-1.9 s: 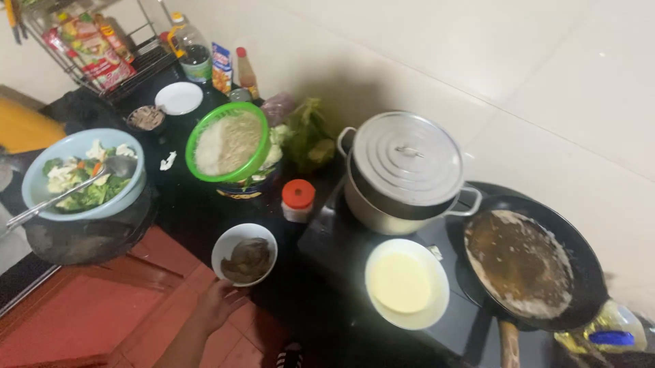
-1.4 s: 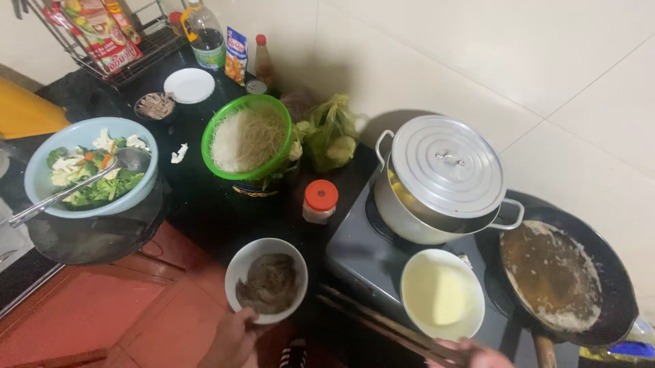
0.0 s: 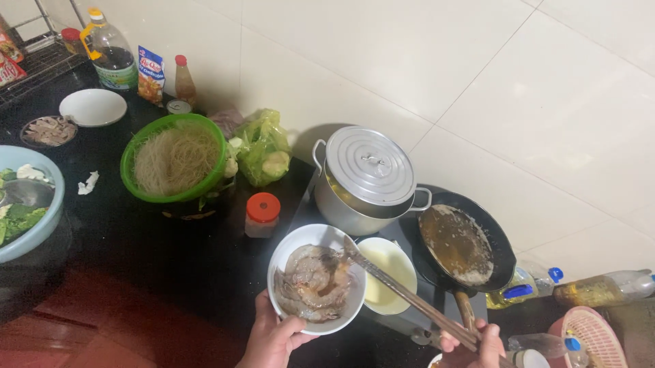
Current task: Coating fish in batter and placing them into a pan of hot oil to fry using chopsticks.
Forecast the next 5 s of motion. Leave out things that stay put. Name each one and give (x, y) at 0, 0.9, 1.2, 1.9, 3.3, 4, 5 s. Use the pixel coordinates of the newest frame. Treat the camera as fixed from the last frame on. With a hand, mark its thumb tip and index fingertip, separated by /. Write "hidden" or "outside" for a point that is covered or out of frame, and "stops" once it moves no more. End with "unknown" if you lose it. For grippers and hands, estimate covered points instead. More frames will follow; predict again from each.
white bowl of raw shrimp: (316, 279) (238, 295) (239, 303) (298, 297) (312, 324) (280, 307) (304, 309)
pair of long wooden chopsticks: (420, 304) (486, 352) (474, 332) (366, 336) (394, 337) (505, 348) (425, 345)
shrimp: (336, 262) (385, 281) (374, 276) stops
shrimp: hidden hidden hidden hidden (315, 305) (394, 272) (387, 261)
left hand: (303, 320)/(287, 288) (240, 333)/(223, 306) (232, 339)/(218, 319) (284, 333)/(270, 290) (303, 346)/(295, 314) (280, 330)/(267, 302) (293, 329)/(287, 301)
right hand: (498, 331)/(488, 337) (516, 348)/(499, 347) (496, 323)/(486, 318) (426, 342)/(408, 333) (435, 330)/(424, 331) (530, 343)/(519, 346) (429, 335)/(421, 331)

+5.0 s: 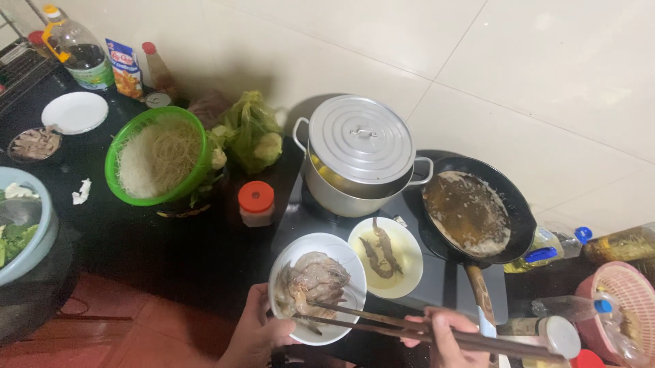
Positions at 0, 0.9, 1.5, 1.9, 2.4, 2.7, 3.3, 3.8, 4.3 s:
white bowl of raw shrimp: (317, 288) (302, 285) (315, 290) (319, 294) (317, 291) (325, 282) (302, 276) stops
pair of long wooden chopsticks: (430, 331) (480, 321) (428, 331) (421, 326) (454, 320) (486, 315) (518, 309) (506, 340) (504, 335)
shrimp: (299, 301) (363, 264) (374, 274) stops
shrimp: hidden hidden hidden hidden (331, 281) (366, 262) (401, 235) (388, 247) (386, 246)
left hand: (289, 324)/(284, 294) (280, 324)/(269, 291) (289, 322)/(283, 290) (291, 331)/(287, 295) (295, 325)/(285, 293) (298, 314)/(294, 287) (280, 313)/(273, 283) stops
right hand: (434, 321)/(425, 316) (490, 302)/(476, 295) (441, 317)/(427, 310) (451, 307)/(436, 305) (505, 315)/(483, 309) (547, 318)/(525, 314) (550, 306)/(539, 305) (519, 325)/(508, 320) (499, 308)/(483, 305)

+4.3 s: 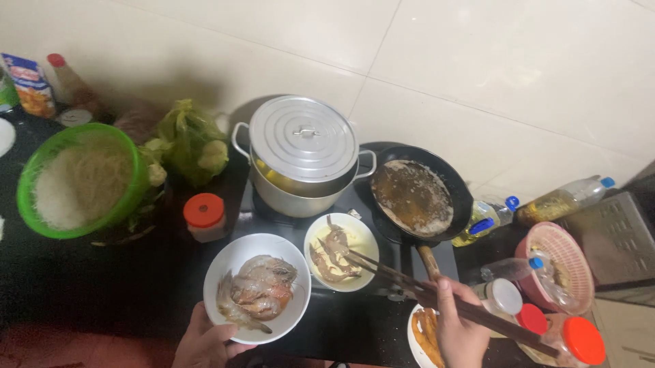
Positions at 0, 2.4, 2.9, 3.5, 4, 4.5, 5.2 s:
white bowl of raw shrimp: (258, 288) (157, 308) stops
white bowl of batter: (341, 252) (341, 252) (341, 252) (341, 252) (343, 256) (355, 285) (363, 285)
pair of long wooden chopsticks: (452, 304) (465, 308) (451, 308) (459, 308) (455, 276) (503, 270) (494, 275)
shrimp: (340, 240) (341, 238) (341, 238) (341, 238) (341, 238) (341, 238) (349, 256)
right hand: (445, 280)/(433, 280) (450, 278)/(440, 280) (434, 282)/(428, 283) (445, 299)/(442, 292) (430, 278)/(425, 264) (484, 261)/(473, 256) (511, 263)/(497, 261)

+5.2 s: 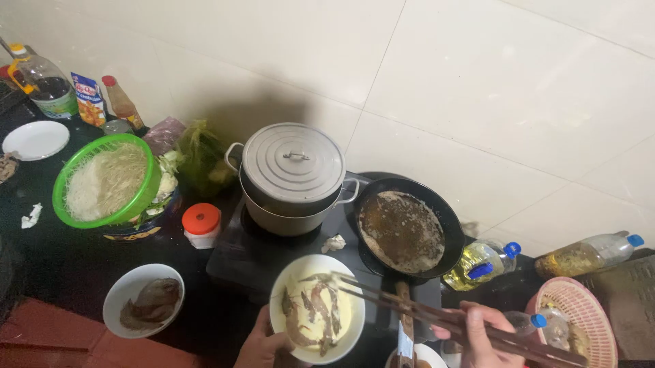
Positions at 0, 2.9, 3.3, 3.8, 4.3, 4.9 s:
white bowl of batter: (317, 309) (295, 263) (300, 264) (309, 274) stops
pair of long wooden chopsticks: (455, 322) hidden (387, 306) (415, 307) (480, 314) (469, 319)
shrimp: (321, 280) hidden (315, 251) (322, 244) (347, 251) (315, 255)
left hand: (293, 350)/(290, 302) (280, 305)/(268, 262) (289, 310)/(271, 263) (292, 320)/(280, 269) (291, 314)/(283, 264) (291, 315)/(281, 270)

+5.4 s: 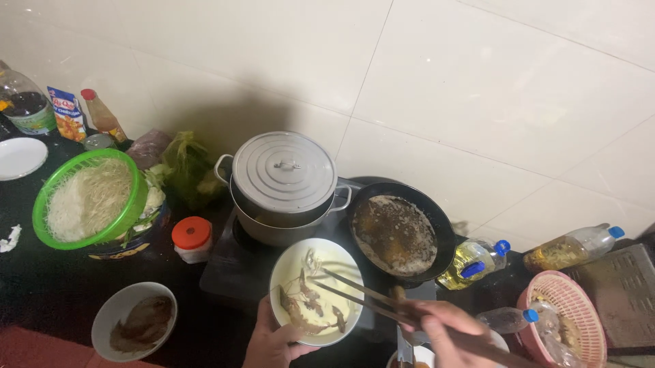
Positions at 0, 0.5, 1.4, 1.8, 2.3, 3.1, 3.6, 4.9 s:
white bowl of batter: (316, 292) (313, 299) (324, 335) (328, 333) (339, 325) (357, 287) (374, 283) (381, 283)
pair of long wooden chopsticks: (430, 320) (459, 322) (462, 349) (453, 352) (482, 341) (572, 322) (587, 309) (584, 295)
shrimp: (311, 264) (311, 264) (305, 363) (314, 353) (345, 307) (404, 251) (419, 242) (418, 237)
left hand: (304, 332)/(290, 287) (284, 333)/(285, 287) (294, 303)/(302, 321) (299, 289)/(321, 310) (305, 288)/(323, 310) (320, 273)/(335, 296) (336, 267)/(355, 272) (344, 267)/(367, 276)
right hand: (427, 315)/(415, 305) (460, 314)/(449, 311) (457, 337)/(448, 339) (482, 337)/(466, 335) (526, 334)/(514, 333) outside outside outside

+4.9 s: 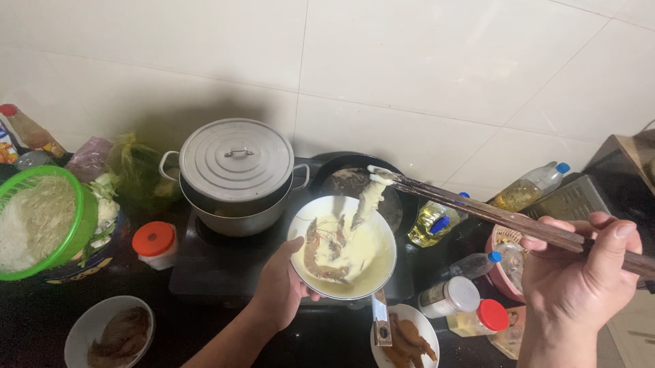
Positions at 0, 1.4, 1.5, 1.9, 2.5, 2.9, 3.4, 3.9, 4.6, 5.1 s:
white bowl of batter: (342, 247) (349, 251) (350, 251) (339, 228) (339, 212) (321, 231) (306, 261) (299, 275) (322, 253) (330, 265)
pair of long wooden chopsticks: (517, 222) (520, 224) (522, 225) (541, 210) (534, 180) (535, 209) (483, 196) (449, 173) (449, 238) (434, 253)
shrimp: (369, 197) (370, 199) (371, 199) (382, 176) (398, 154) (419, 175) (388, 192) (379, 193) (373, 190) (373, 190)
left hand: (302, 239)/(329, 243) (309, 240)/(332, 241) (308, 240)/(331, 242) (315, 247)/(318, 233) (313, 221)/(328, 217) (295, 239)/(297, 227) (275, 274)/(279, 272) (269, 307)/(267, 292) (295, 267)/(294, 249) (301, 279)/(303, 255)
right hand: (625, 228)/(605, 229) (626, 228)/(596, 221) (625, 226)/(595, 220) (603, 201)/(587, 206) (578, 170)/(572, 174) (558, 194)/(543, 199) (484, 178)/(481, 187) (442, 158)/(439, 162) (463, 221)/(452, 228) (449, 235)/(439, 241)

